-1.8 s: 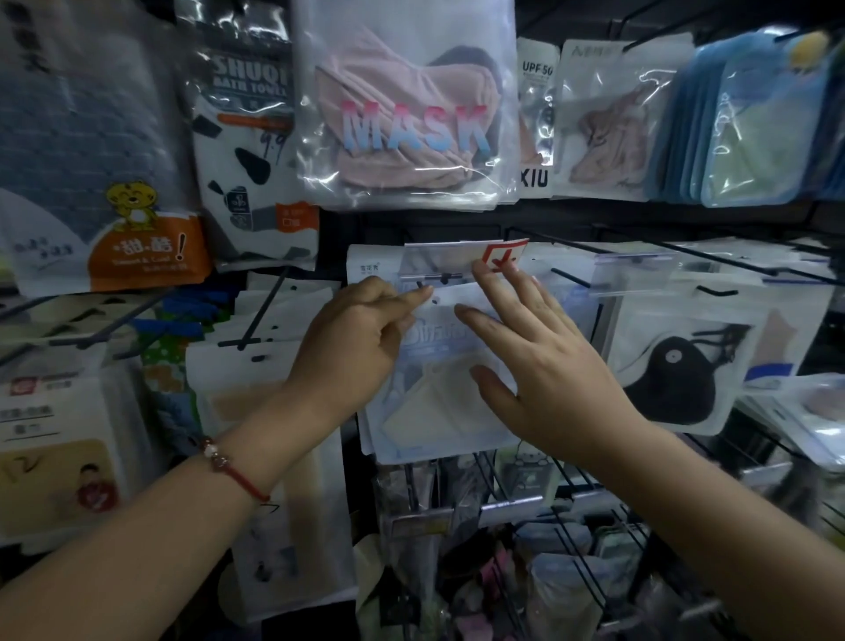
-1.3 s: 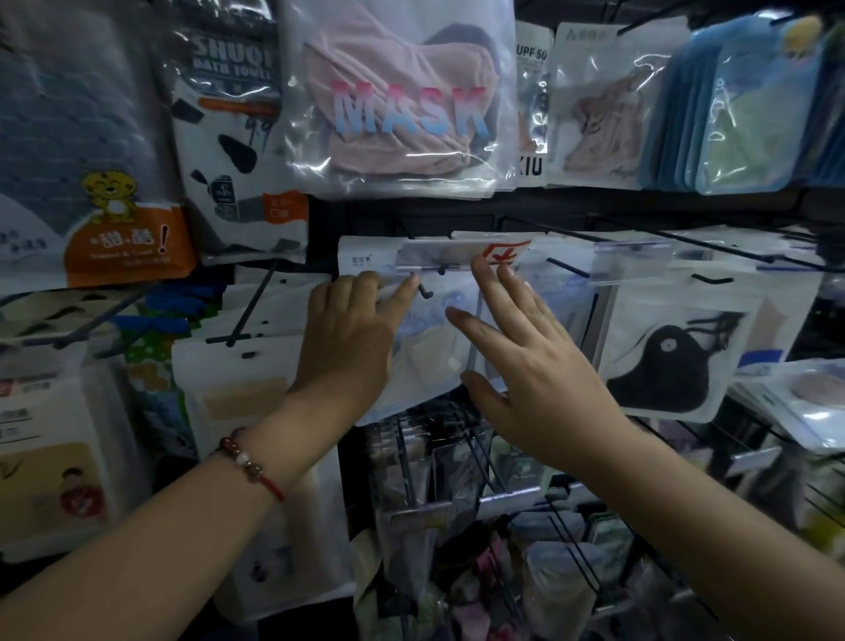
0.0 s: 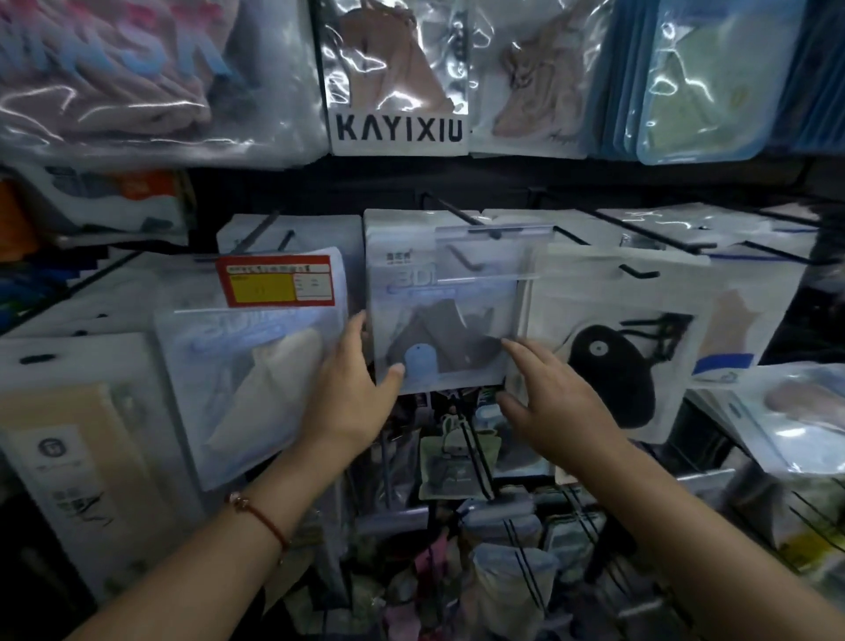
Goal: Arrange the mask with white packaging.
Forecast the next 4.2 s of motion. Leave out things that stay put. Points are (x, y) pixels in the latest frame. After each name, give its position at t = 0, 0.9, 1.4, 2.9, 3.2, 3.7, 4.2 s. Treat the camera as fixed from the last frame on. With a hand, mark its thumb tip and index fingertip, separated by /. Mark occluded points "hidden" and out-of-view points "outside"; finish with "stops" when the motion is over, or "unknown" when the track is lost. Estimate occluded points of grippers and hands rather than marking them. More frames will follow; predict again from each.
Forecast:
grey mask in pale blue-white 3D packet: (442, 311) (442, 325) (465, 390) (252, 511) (197, 519) (181, 523) (182, 502)
pinkish mask in pale blue-white 3D packet: hidden hidden hidden hidden hidden (123, 480) (182, 415)
left hand: (400, 360)/(364, 309) (401, 348)/(395, 364) (412, 415)/(405, 392) (326, 435)/(299, 440) (281, 438)/(232, 433) (195, 382)/(182, 397) (174, 366)/(200, 340)
right hand: (495, 387)/(504, 329) (496, 368)/(507, 321) (524, 342)/(509, 337) (349, 441)/(343, 351) (331, 413)/(307, 334) (325, 399)/(297, 307) (294, 393)/(311, 394)

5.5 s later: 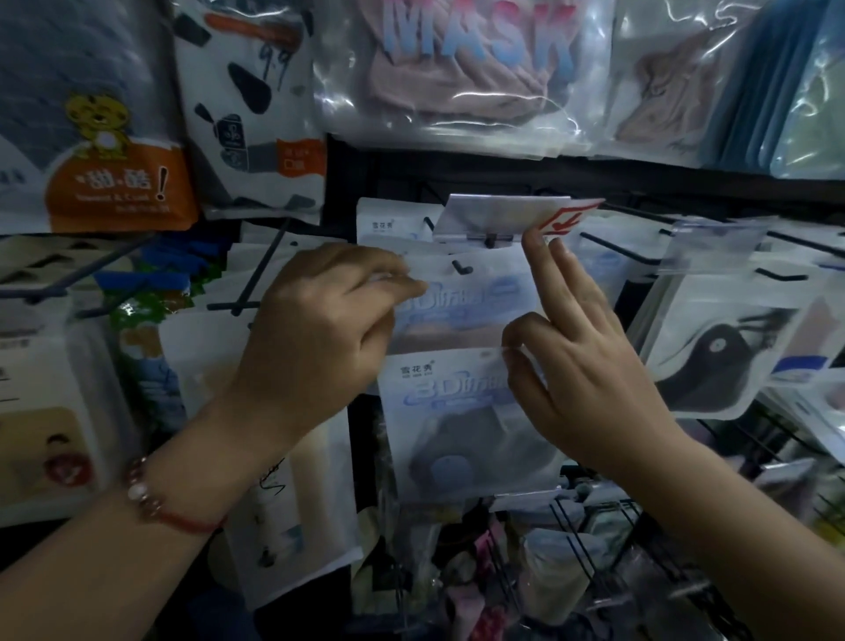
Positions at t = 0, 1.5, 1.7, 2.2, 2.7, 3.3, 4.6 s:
grey mask in pale blue-white 3D packet: (469, 426) (468, 349) (474, 341) stops
cream mask in pale blue-white 3D packet: (597, 280) (597, 280) (597, 280) (597, 280) (597, 280) (597, 312) (647, 478)
clear flip holder with red and yellow price tag: (515, 218) (515, 258) stops
left hand: (378, 292)/(410, 276) (408, 302)/(438, 254) (442, 362)/(447, 303) (540, 413)/(552, 371) (540, 360)/(533, 317) (530, 333)/(529, 316) (593, 388)/(582, 341)
right hand: (507, 350)/(516, 356) (501, 364)/(506, 288) (511, 396)/(513, 322) (583, 392)/(588, 329) (603, 364)/(613, 314) (610, 338)/(612, 327) (687, 384)/(685, 388)

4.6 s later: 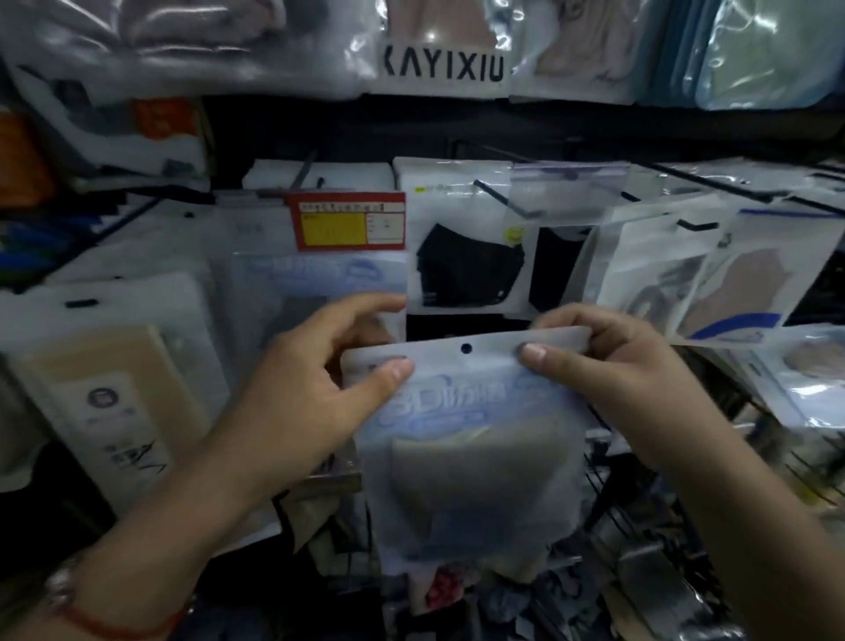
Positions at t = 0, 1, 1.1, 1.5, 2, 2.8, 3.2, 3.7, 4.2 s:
cream mask in pale blue-white 3D packet: (473, 456) (314, 333) (321, 327) (353, 326) (342, 321) stops
clear flip holder with red and yellow price tag: (323, 222) (346, 199) (348, 200) (357, 215) (364, 216) hidden hidden hidden hidden
left hand: (412, 360)/(413, 308) (247, 281)/(269, 247) (256, 263)/(280, 233) (266, 269)/(275, 256) (326, 421)/(322, 354) (591, 464)/(580, 395) outside/(828, 399) outside/(835, 358) (772, 336)/(751, 282)
right hand: (530, 353)/(532, 357) (352, 303)/(352, 216) (351, 303)/(351, 215) (345, 322)/(359, 228) (362, 415)/(371, 333) (657, 481)/(670, 409) outside outside (835, 318)/(833, 280)

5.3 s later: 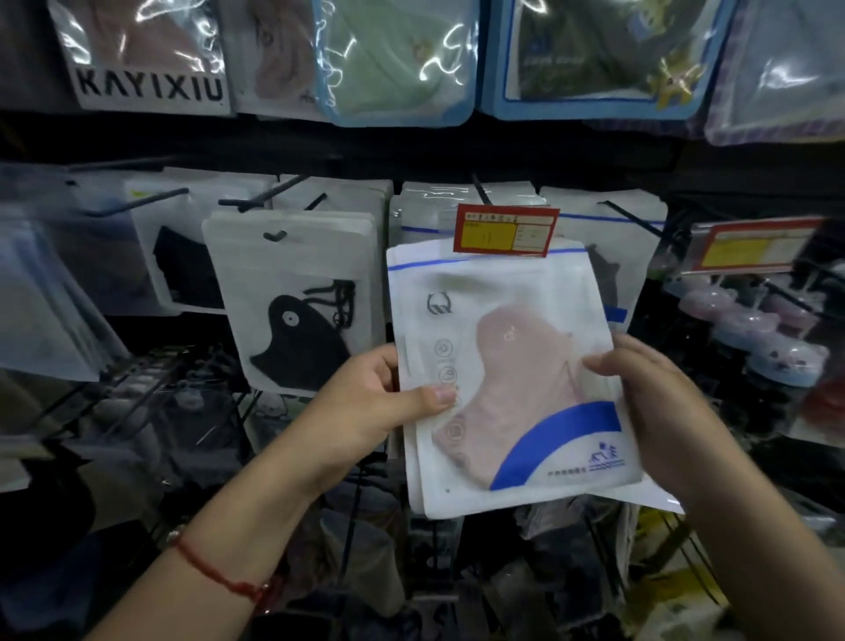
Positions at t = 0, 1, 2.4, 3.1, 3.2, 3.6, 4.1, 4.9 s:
pink mask in white packet with blue stripe: (512, 381) (769, 544) (753, 468) (762, 435) (763, 434) (781, 443) (742, 428) (704, 367)
black mask in white packet with blue stripe: hidden (588, 510) (619, 406) (708, 296) (699, 292) (682, 296) (694, 294) hidden
clear flip holder with red and yellow price tag: (750, 246) (750, 246) (777, 243) (766, 199) (761, 197) (766, 196) (761, 197) (775, 195)
left hand: (447, 397)/(447, 367) (684, 382)/(677, 400) (646, 313)/(674, 311) (697, 270)/(699, 245) (682, 268)/(685, 244) (675, 262)/(676, 240) (640, 282)/(665, 265) (707, 287)/(724, 241)
right hand: (578, 360)/(556, 342) (785, 429)/(805, 332) (764, 372)/(775, 377) (786, 324)/(791, 327) (781, 322)/(785, 327) (797, 312)/(784, 325) (787, 316)/(777, 324) (790, 290)/(774, 220)

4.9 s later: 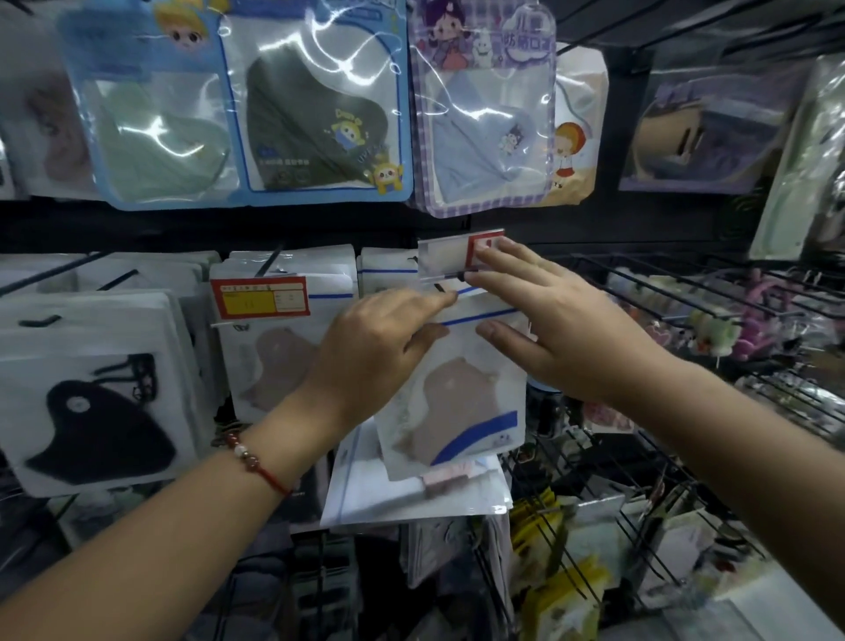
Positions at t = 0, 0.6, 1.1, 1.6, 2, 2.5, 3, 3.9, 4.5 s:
pink mask in white packet with blue stripe: (452, 390) (454, 363) (447, 368) (424, 341) stops
pink mask in white packet with blue stripe: (277, 354) (277, 354) (277, 354) (277, 354) (277, 354) (277, 354) (284, 353) (274, 361) (259, 381)
clear flip holder with red and yellow price tag: (462, 254) (464, 253) (462, 254) (464, 291) stops
left hand: (440, 326)/(445, 289) (441, 298)/(446, 276) (420, 324)/(420, 284) (413, 383)/(388, 330) (321, 445)/(299, 398) (257, 409)/(234, 361) (242, 386)/(250, 373) (246, 391)/(254, 384) (226, 415)/(210, 370)
right hand: (479, 323)/(468, 271) (481, 340)/(465, 274) (478, 360)/(466, 287) (425, 400)/(436, 313) (355, 449)/(363, 372) (327, 394)/(357, 358) (338, 383)/(350, 395) (341, 385)/(338, 390) (328, 377)/(341, 364)

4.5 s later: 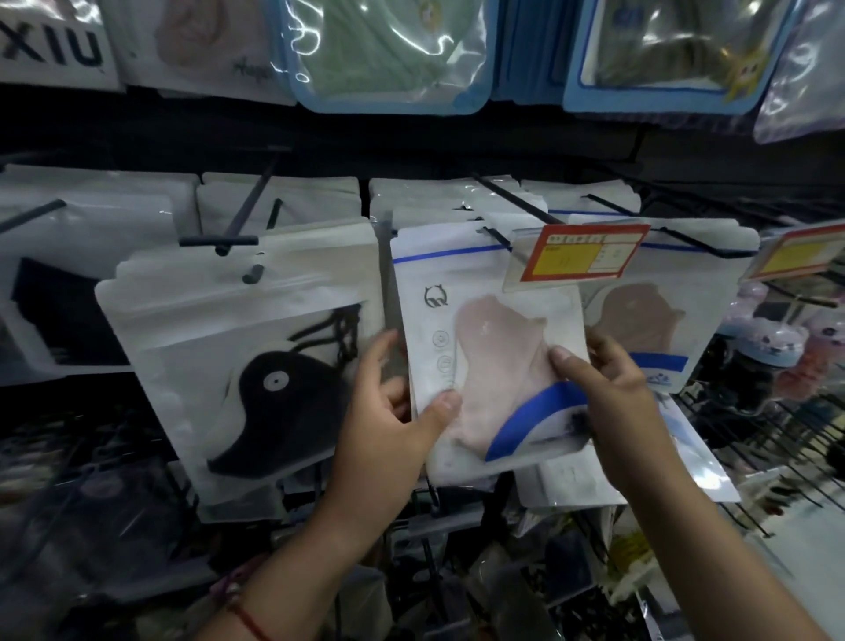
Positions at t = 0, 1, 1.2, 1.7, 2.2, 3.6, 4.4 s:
pink mask in white packet with blue stripe: (499, 354) (549, 488) (605, 527) (746, 462) (791, 430) (823, 411) (808, 414)
dark grey mask in white packet with blue stripe: hidden hidden (570, 389) hidden hidden (750, 304) (680, 298)
clear flip holder with red and yellow price tag: (799, 251) (799, 251) (799, 251) (799, 251) (799, 251) (831, 198) (812, 195)
left hand: (452, 394)/(419, 336) (511, 455)/(525, 446) (549, 406)/(542, 369) (709, 368)/(702, 387) (735, 326)/(742, 334) (723, 268)/(722, 253) (649, 285)/(644, 239)
right hand: (555, 348)/(558, 330) (624, 390)/(642, 332) (620, 425)/(605, 401) (759, 382)/(729, 356) (801, 349)/(796, 295) (843, 323)/(835, 324) (798, 317)/(794, 321)

